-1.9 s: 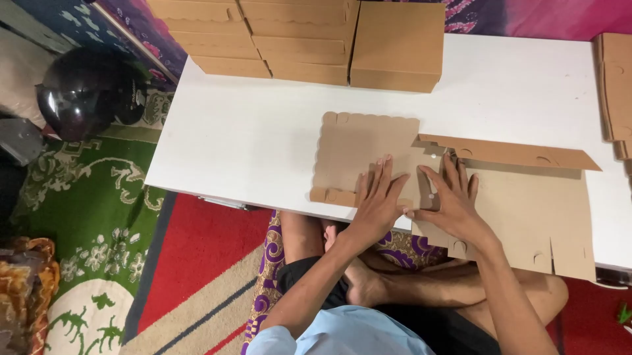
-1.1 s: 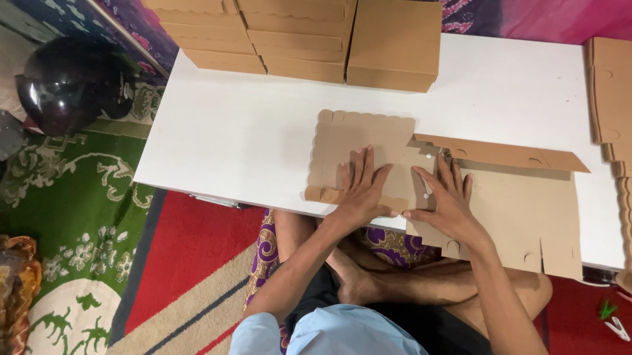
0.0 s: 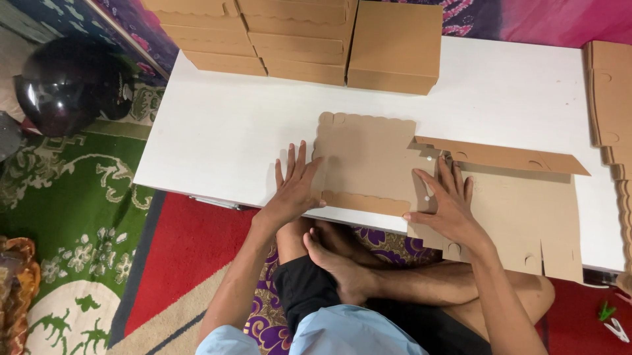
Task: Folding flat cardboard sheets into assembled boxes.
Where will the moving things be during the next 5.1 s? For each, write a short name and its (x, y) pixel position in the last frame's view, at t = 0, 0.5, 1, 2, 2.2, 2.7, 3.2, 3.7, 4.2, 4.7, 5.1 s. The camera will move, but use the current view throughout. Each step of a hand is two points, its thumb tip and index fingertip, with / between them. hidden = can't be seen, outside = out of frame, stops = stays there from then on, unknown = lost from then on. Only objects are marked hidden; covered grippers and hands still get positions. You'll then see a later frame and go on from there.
left hand: (323, 204)/(319, 159) (354, 200)/(349, 160) (404, 207)/(401, 177) (339, 207)/(336, 157) (329, 208)/(329, 159) (390, 204)/(392, 170) (400, 208)/(403, 179) (369, 210)/(355, 157) (332, 205)/(305, 158) (334, 201)/(311, 164) (316, 199)/(309, 172)
right hand: (402, 216)/(414, 170) (403, 214)/(414, 169) (403, 215)/(414, 171) (402, 214)/(416, 170) (402, 213)/(416, 170) (402, 214)/(415, 170) (403, 214)/(415, 171) (401, 214)/(413, 172) (402, 215)/(415, 173) (350, 204)/(349, 197) (329, 202)/(338, 200)

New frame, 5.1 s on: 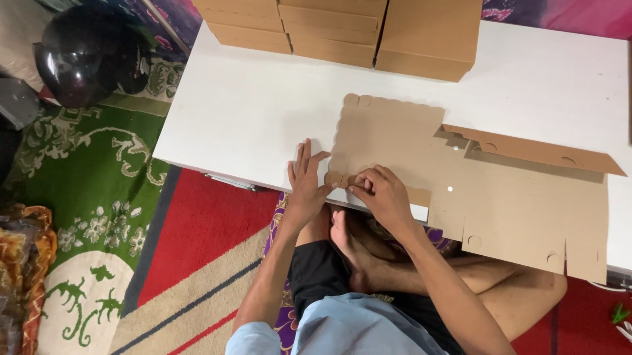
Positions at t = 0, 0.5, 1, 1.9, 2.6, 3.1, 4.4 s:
left hand: (335, 184)/(329, 156) (327, 182)/(328, 177) (324, 185)/(326, 177) (333, 183)/(328, 175) (339, 184)/(336, 177) (339, 186)/(340, 181) (341, 187)/(342, 181)
right hand: (349, 188)/(359, 185) (339, 184)/(359, 185) (333, 188)/(359, 186) (341, 190)/(359, 186) (342, 191)/(365, 184) (346, 193)/(362, 191) (403, 202)/(427, 196)

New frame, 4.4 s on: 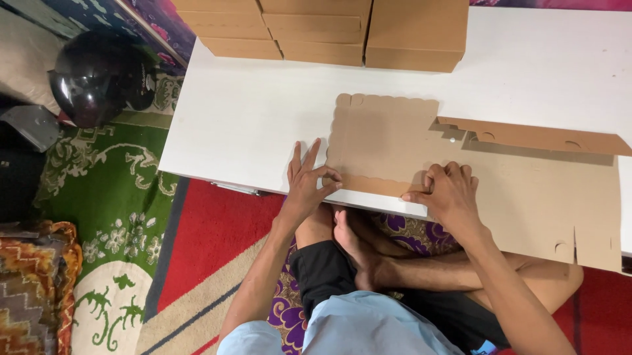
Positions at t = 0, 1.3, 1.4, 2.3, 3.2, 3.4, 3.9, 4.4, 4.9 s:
left hand: (340, 186)/(341, 181) (321, 180)/(337, 178) (321, 180)/(335, 177) (325, 185)/(330, 179) (320, 186)/(326, 177) (322, 187)/(328, 179) (326, 183)/(329, 179) (342, 185)/(327, 182) (344, 184)/(329, 183)
right hand: (404, 198)/(428, 190) (342, 180)/(349, 178) (337, 181)/(351, 181) (334, 192)/(346, 188) (329, 186)/(346, 185) (329, 188)/(345, 185) (335, 187)/(345, 184) (344, 190)/(354, 183) (419, 192)/(436, 178)

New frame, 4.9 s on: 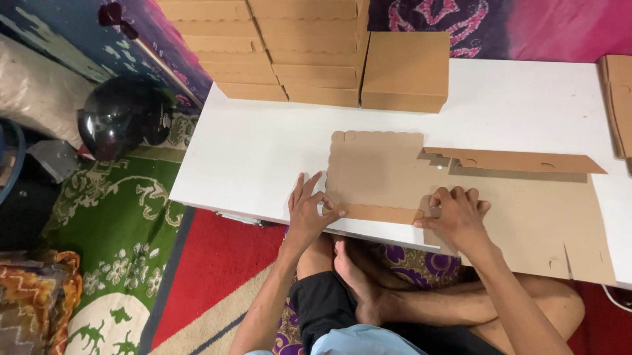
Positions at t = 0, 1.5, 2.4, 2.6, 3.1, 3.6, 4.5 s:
left hand: (346, 213)/(332, 212) (331, 212)/(329, 208) (348, 212)/(327, 207) (348, 212)/(327, 207) (347, 209)/(326, 207) (327, 211)/(327, 208) (327, 212)/(331, 207)
right hand: (418, 222)/(433, 209) (333, 216)/(343, 211) (375, 217)/(387, 215) (410, 218)/(427, 218) (368, 215)/(375, 218) (342, 208)/(351, 211) (333, 211)/(349, 208)

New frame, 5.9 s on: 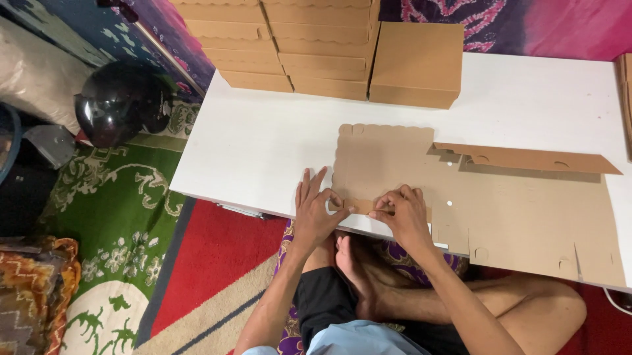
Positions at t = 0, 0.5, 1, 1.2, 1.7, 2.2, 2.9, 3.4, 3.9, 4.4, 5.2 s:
right hand: (369, 215)/(380, 211) (394, 217)/(411, 208) (425, 221)/(439, 211) (398, 212)/(401, 205) (352, 208)/(368, 208) (353, 213)/(372, 210) (351, 218)/(365, 214) (399, 220)/(413, 219) (429, 221)/(440, 217) (352, 216)/(360, 211) (371, 217)/(381, 203)

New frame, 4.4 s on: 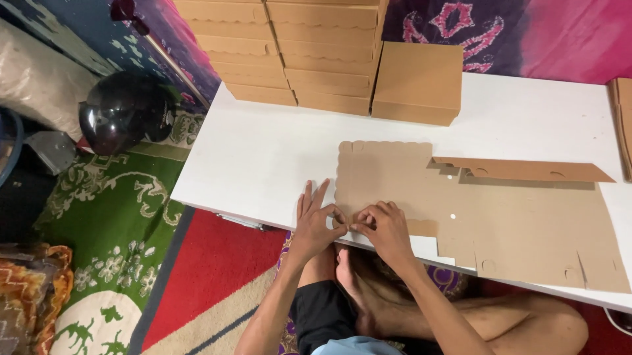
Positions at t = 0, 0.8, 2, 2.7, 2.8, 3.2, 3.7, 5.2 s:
right hand: (353, 227)/(360, 223) (372, 229)/(381, 215) (380, 227)/(380, 225) (353, 225)/(370, 222) (352, 227)/(370, 222) (391, 230)/(407, 228) (432, 237)/(449, 235) (428, 233)/(441, 227)

